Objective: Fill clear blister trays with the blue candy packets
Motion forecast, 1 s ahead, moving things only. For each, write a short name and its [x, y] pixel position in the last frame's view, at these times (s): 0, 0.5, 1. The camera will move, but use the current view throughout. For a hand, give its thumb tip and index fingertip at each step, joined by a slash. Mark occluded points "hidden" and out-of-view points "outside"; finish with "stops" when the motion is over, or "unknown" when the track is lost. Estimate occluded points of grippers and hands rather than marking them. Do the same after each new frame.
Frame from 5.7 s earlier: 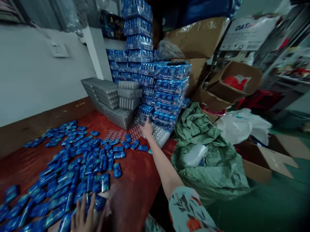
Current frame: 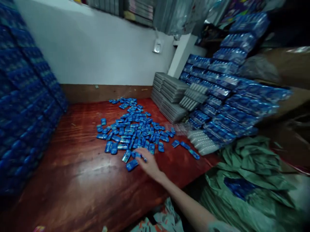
right hand: [138, 159]/[134, 153] [186, 131]/[180, 126] [203, 134]/[205, 128]

